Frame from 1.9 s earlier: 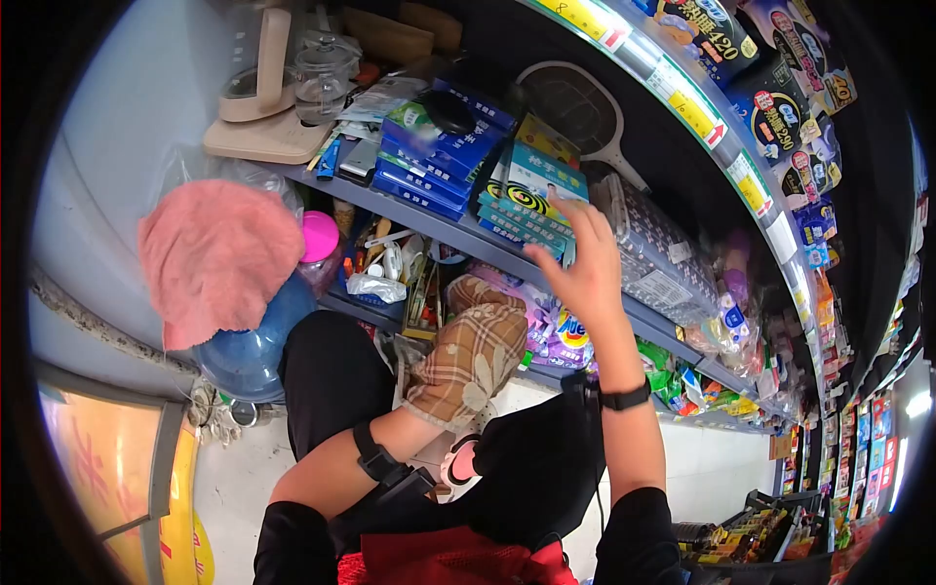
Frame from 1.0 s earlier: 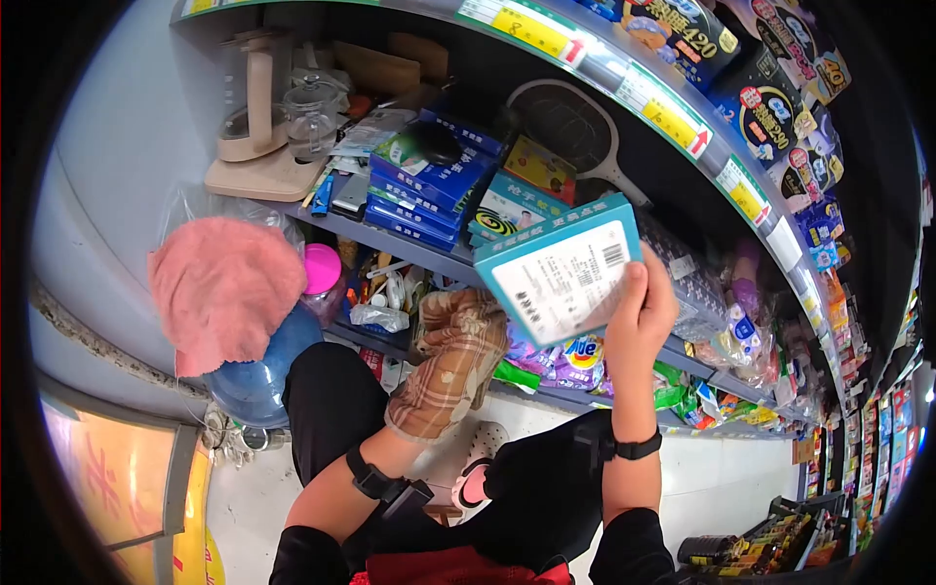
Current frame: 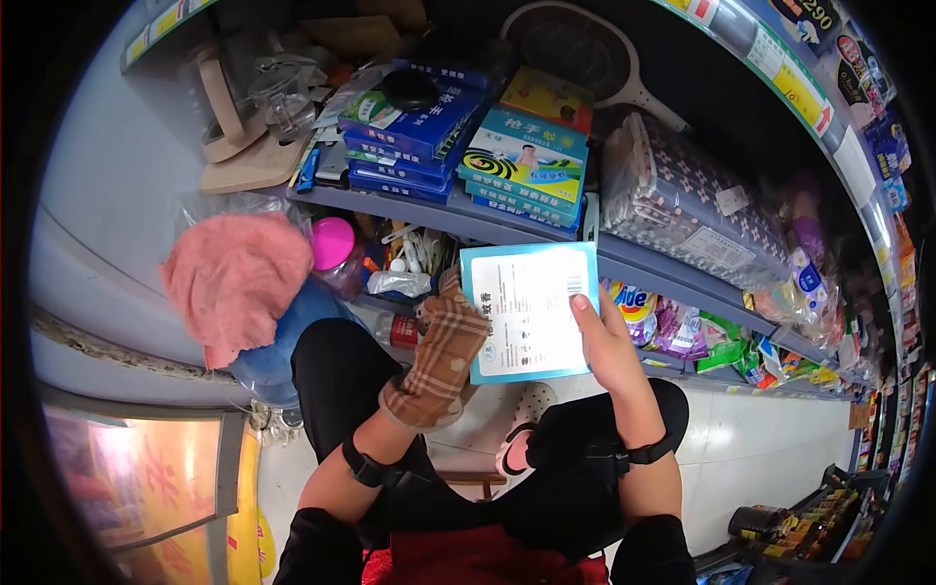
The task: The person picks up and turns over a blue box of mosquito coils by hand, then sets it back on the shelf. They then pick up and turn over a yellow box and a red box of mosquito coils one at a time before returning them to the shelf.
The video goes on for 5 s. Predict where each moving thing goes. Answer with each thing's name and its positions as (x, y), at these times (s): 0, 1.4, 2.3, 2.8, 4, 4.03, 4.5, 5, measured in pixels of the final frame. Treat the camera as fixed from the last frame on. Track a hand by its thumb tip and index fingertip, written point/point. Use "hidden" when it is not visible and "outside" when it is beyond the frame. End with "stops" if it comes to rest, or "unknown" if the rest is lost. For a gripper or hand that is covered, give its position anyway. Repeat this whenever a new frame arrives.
teal mosquito coil box: (529, 312) (485, 299) (409, 354) (515, 289) (513, 319) (520, 315) (565, 270) (598, 277)
brown plaid cloth: (440, 355) (425, 402) (361, 338) (411, 346) (401, 345) (405, 346) (468, 379) (448, 356)
left hand: (457, 318)/(456, 297) (446, 348)/(475, 315) (361, 324)/(409, 291) (437, 362)/(433, 308) (397, 339)/(436, 307) (405, 342)/(442, 313) (463, 381)/(502, 365) (454, 354)/(467, 309)
right hand: (573, 295)/(560, 280) (463, 380)/(487, 289) (407, 433)/(394, 361) (535, 335)/(517, 278) (483, 355)/(473, 329) (486, 351)/(480, 322) (564, 294)/(541, 264) (610, 317)/(611, 272)

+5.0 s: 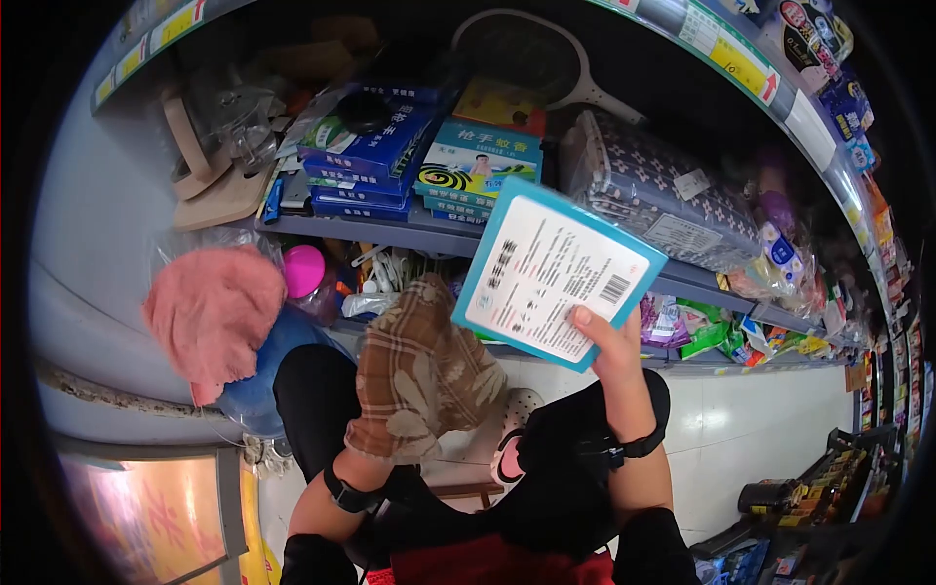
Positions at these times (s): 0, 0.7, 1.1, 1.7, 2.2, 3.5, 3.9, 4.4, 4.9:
teal mosquito coil box: (557, 275) (525, 400) (523, 401) (654, 255) (685, 169) stops
teal mosquito coil box: (480, 164) (480, 164) (480, 164) (480, 164) (480, 164) (476, 283) (456, 305) (519, 268) (412, 360)
brown plaid cloth: (421, 369) (433, 393) (439, 393) (424, 383) (438, 386) (409, 364) (368, 349) (412, 369) (385, 441)
left hand: (427, 366)/(435, 321) (451, 348)/(487, 352) (466, 387)/(490, 386) (468, 339)/(489, 339) (449, 335)/(487, 318) (378, 335)/(411, 312) (357, 326)/(379, 302) (412, 336)/(436, 306) (412, 350)/(440, 312)
right hand: (574, 313)/(572, 268) (544, 388)/(526, 361) (543, 386)/(529, 363) (699, 287)/(679, 248) (721, 187)/(737, 189) (531, 292)/(525, 278) (518, 318)/(501, 315) (558, 314)/(551, 297) (430, 454)/(425, 355)

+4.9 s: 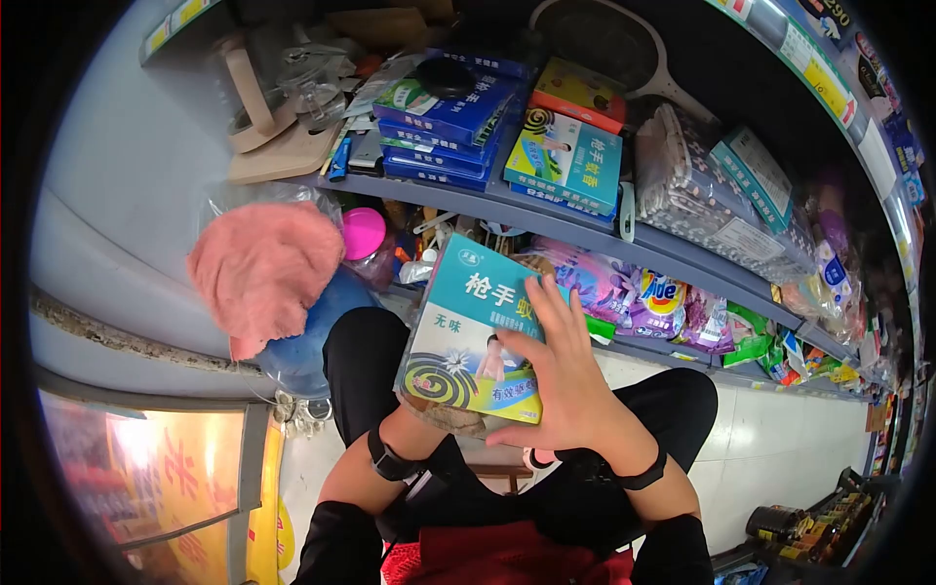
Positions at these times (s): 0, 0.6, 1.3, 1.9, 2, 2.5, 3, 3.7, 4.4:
teal mosquito coil box: (480, 333) (509, 307) (474, 337) (473, 363) (465, 374) (570, 310) (576, 311) (584, 312) (540, 304)
brown plaid cloth: (442, 414) (444, 361) (422, 352) (446, 329) (465, 294) (464, 333) (468, 340) (480, 347) (446, 359)
left hand: (483, 323)/(514, 287) (479, 317)/(503, 274) (452, 300)/(497, 279) (456, 334)/(491, 298) (460, 335)/(501, 307) (498, 324)/(503, 274) (516, 362)/(506, 284) (493, 354)/(492, 314) (479, 325)/(488, 301)
right hand: (490, 432)/(502, 329) (497, 392)/(546, 268) (466, 424)/(506, 299) (465, 434)/(510, 318) (462, 443)/(495, 334) (643, 313)/(567, 279) unknown

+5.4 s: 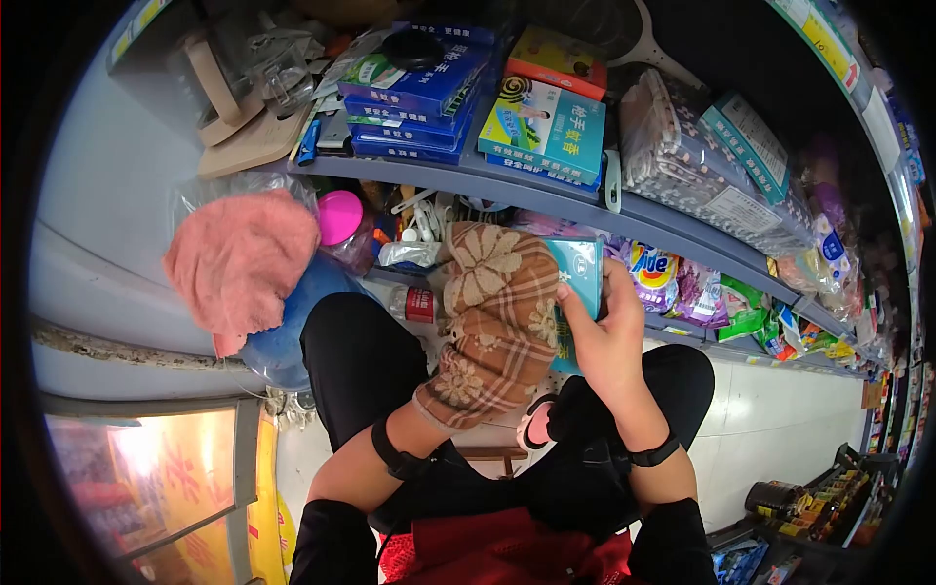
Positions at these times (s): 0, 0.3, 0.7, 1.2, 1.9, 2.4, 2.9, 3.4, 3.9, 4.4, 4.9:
teal mosquito coil box: (541, 300) (541, 302) (550, 307) (538, 307) (587, 281) (766, 201) (754, 131) stops
teal mosquito coil box: (544, 126) (544, 126) (544, 126) (544, 126) (544, 126) (544, 126) (544, 126) (544, 126) (543, 121) (519, 257) (514, 251)
brown plaid cloth: (490, 322) (473, 315) (501, 326) (478, 322) (483, 311) (480, 333) (468, 333) (459, 336) (458, 327) (439, 330) (409, 344)
left hand: (538, 337)/(544, 284) (528, 317)/(522, 264) (545, 356)/(550, 300) (528, 332)/(521, 268) (528, 308)/(515, 253) (519, 321)/(509, 255) (450, 290)/(480, 249) (486, 302)/(492, 251) (487, 297)/(487, 244) (448, 244)/(481, 227) (467, 300)/(446, 252)
right hand: (560, 286)/(577, 267) (558, 292)/(573, 271) (574, 284)/(573, 268) (567, 290)/(571, 260) (652, 287)/(652, 248) (828, 230)/(809, 205) (795, 147)/(799, 150) (554, 183)/(551, 145) (558, 174)/(556, 139) (584, 282)/(577, 272) (594, 305)/(643, 256)

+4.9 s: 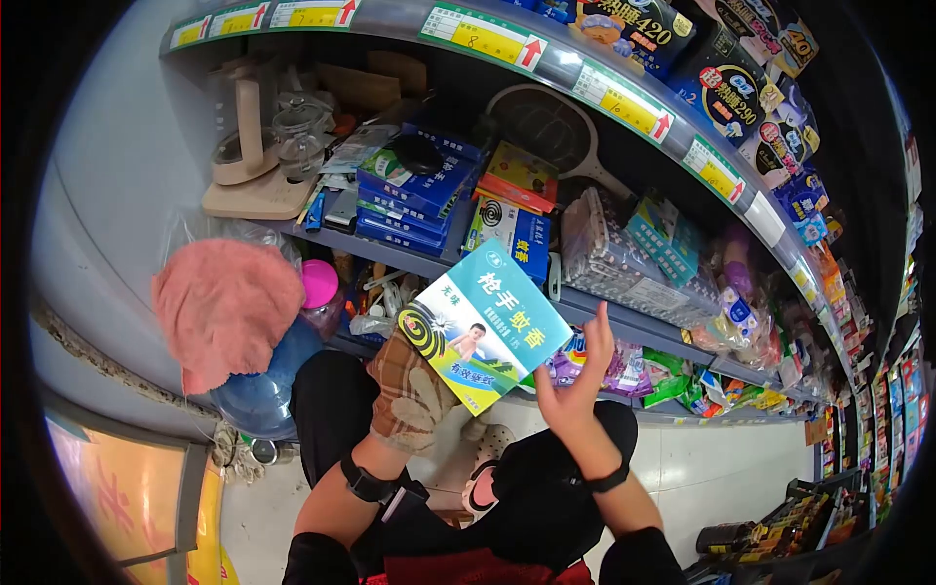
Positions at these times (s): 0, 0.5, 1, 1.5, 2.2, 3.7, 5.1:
teal mosquito coil box: (484, 326) (549, 340) (461, 365) (447, 367) (469, 363) (519, 369) (529, 368)
brown plaid cloth: (409, 389) (431, 375) (409, 408) (409, 369) (436, 440) (418, 375) (434, 382)
left hand: (455, 358)/(443, 321) (481, 370)/(492, 338) (442, 348)/(478, 334) (434, 353)/(469, 333) (440, 368)/(477, 352) (439, 363)/(435, 336) (444, 358)/(453, 340)
right hand: (546, 361)/(580, 325) (563, 369)/(573, 351) (445, 440)/(454, 331) (432, 427)/(458, 324) (457, 418)/(511, 318) (597, 340)/(528, 327) (598, 339)/(547, 325)

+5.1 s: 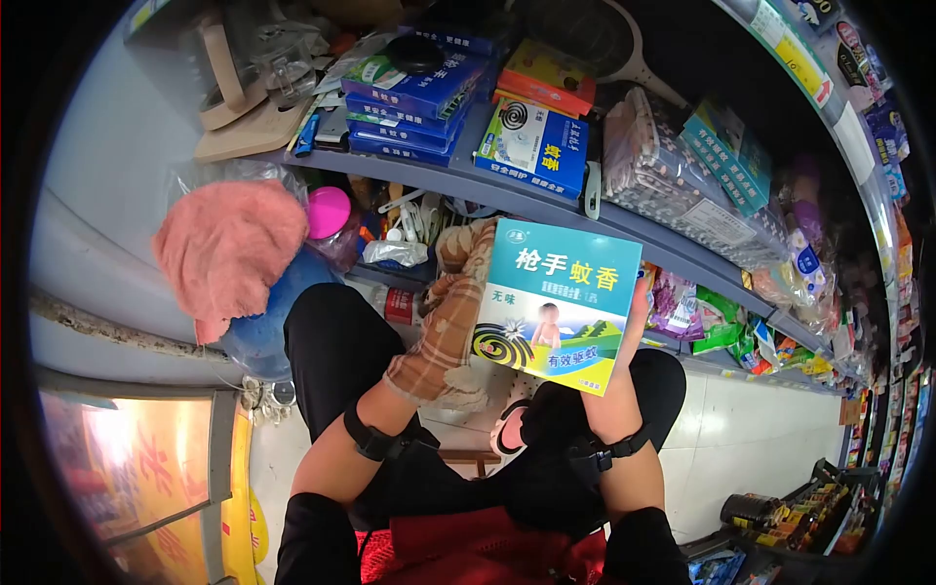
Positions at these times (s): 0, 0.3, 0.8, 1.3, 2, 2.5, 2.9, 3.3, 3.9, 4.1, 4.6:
teal mosquito coil box: (556, 304) (546, 298) (570, 286) (528, 279) (511, 250) (426, 285) (478, 310) (508, 294) (509, 296) (500, 298) (573, 252)
brown plaid cloth: (446, 316) (441, 309) (453, 318) (430, 307) (407, 303) (386, 367) (403, 341) (405, 300) (421, 304) (417, 301) (457, 321)
left hand: (458, 288)/(471, 267) (448, 286)/(482, 280) (452, 290)/(493, 279) (429, 287)/(456, 269) (450, 279)/(473, 267) (402, 276)/(459, 258) (422, 285)/(451, 254) (454, 283)/(450, 241) (433, 310)/(462, 277) (441, 307)/(452, 274) (475, 314)/(478, 285)
right hand: (644, 273)/(578, 250) (588, 278)/(586, 257) (612, 273)/(604, 261) (566, 298)/(564, 268) (539, 283)/(548, 245) (458, 356)/(463, 270) (507, 302)/(504, 290) (526, 295)/(538, 272) (519, 314)/(551, 285) (510, 318)/(540, 292) (585, 272)/(597, 257)

